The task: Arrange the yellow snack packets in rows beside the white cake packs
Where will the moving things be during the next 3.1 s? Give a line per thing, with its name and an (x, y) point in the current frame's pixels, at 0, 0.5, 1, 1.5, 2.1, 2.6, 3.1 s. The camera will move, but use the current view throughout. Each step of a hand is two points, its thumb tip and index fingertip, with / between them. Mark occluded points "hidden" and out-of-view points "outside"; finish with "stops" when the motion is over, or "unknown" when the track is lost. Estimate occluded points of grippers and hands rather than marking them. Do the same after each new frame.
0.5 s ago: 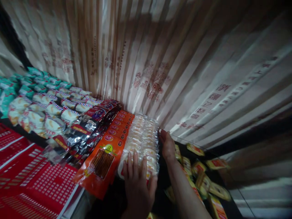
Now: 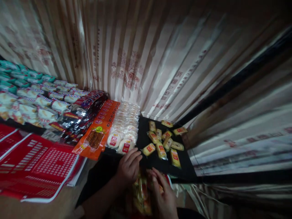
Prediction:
yellow snack packet: hidden hidden hidden (144, 197) (164, 190) (169, 165) (165, 138)
left hand: (136, 165)/(142, 159) (128, 196)/(130, 179) (126, 197)/(131, 187) (135, 190)/(136, 192) (152, 180)/(151, 184) (157, 160)/(158, 151) (159, 142)/(157, 139)
right hand: (153, 180)/(151, 171) (147, 210)/(143, 196) (147, 211)/(144, 205) (151, 208)/(148, 202) (167, 190)/(160, 183) (173, 167)/(169, 159) (167, 138)/(166, 136)

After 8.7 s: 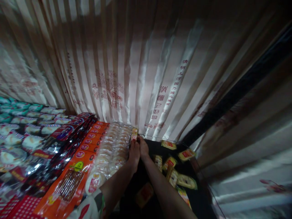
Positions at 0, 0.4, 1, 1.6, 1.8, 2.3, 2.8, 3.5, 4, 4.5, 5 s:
yellow snack packet: (145, 195) (145, 195) (145, 195) (145, 195) (150, 198) (149, 198) (144, 167) (135, 145) (133, 141) stops
right hand: (136, 141)/(135, 138) (136, 140)/(136, 135) (140, 143)/(139, 137) (169, 200)/(162, 191) (165, 209)/(160, 197) (162, 197)/(154, 185) (150, 166)/(148, 160) (138, 143)/(137, 138) (136, 142)/(138, 134) (135, 141)/(136, 138) (137, 142)/(138, 138)

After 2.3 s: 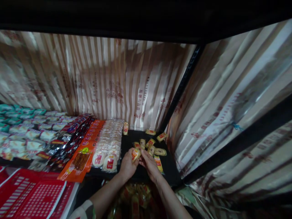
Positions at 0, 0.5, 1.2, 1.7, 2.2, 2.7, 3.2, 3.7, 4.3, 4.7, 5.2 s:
yellow snack packet: (136, 155) (133, 142) (127, 132) (125, 130) stops
yellow snack packet: (136, 145) (136, 145) (136, 145) (136, 145) (136, 145) (136, 145) (136, 145) (135, 146) (133, 154) (129, 145) (126, 133)
left hand: (136, 159)/(135, 149) (132, 152)/(131, 141) (130, 143)/(127, 134) (129, 142)/(127, 134) (129, 143)/(127, 134) (130, 143)/(128, 133) (138, 148)/(136, 145) (134, 150)/(135, 144) (128, 153)/(132, 145) (126, 142)/(130, 137) (128, 140)/(127, 137)
right hand: (141, 151)/(139, 149) (136, 140)/(135, 138) (129, 131)/(128, 128) (127, 131)/(128, 126) (127, 130)/(127, 129) (128, 130)/(129, 128) (139, 144)/(137, 142) (140, 146)/(139, 138) (134, 153)/(130, 150) (130, 145)/(128, 143) (127, 137)/(127, 137)

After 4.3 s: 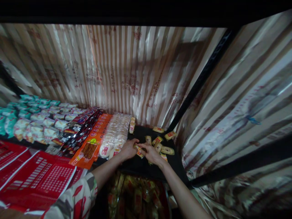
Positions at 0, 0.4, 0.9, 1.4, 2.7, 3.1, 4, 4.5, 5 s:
yellow snack packet: (139, 151) (136, 142) (133, 130) stops
yellow snack packet: (150, 161) (150, 161) (150, 161) (150, 161) (150, 161) (149, 161) (145, 161) (141, 167) (139, 158)
left hand: (135, 149)/(139, 142) (133, 138)/(137, 134) (135, 137)/(134, 133) (134, 136)/(133, 133) (134, 134)/(133, 131) unknown
right hand: (140, 150)/(137, 146) (136, 141)/(134, 139) (134, 133)/(134, 133) (133, 132)/(134, 131) (134, 132)/(135, 129) (148, 142)/(146, 139) (149, 172)/(145, 163) (145, 169)/(143, 163) (138, 159)/(137, 156)

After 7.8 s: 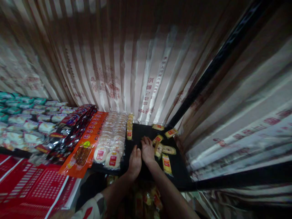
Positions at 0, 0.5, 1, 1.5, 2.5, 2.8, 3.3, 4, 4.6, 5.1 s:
yellow snack packet: (146, 141) (142, 153) (137, 171) (135, 161) (129, 137) (128, 137) (128, 137) stops
right hand: (143, 147)/(140, 142) (137, 167)/(135, 156) (135, 162)/(135, 161) (135, 163)/(135, 158) (131, 139)/(131, 136) (131, 140)/(131, 135) (130, 141)/(130, 136) (134, 133)/(133, 131) stops

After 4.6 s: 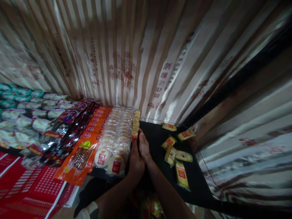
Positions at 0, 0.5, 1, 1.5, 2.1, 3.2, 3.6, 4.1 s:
yellow snack packet: (170, 155) (170, 155) (170, 155) (160, 162) (151, 170) (144, 161) (140, 154) (135, 142)
left hand: (139, 154)/(137, 141) (140, 154)/(138, 140) (143, 161)/(142, 146) (155, 174)/(156, 161) (148, 182)/(147, 168) (140, 177)/(140, 167) (140, 167)/(140, 159) (137, 159)/(136, 150)
right hand: (142, 133)/(138, 129) (142, 133)/(138, 128) (156, 145)/(154, 139) (163, 169)/(158, 155) (157, 172)/(155, 163) (146, 172)/(146, 166) (142, 162)/(141, 158) (138, 149)/(137, 146)

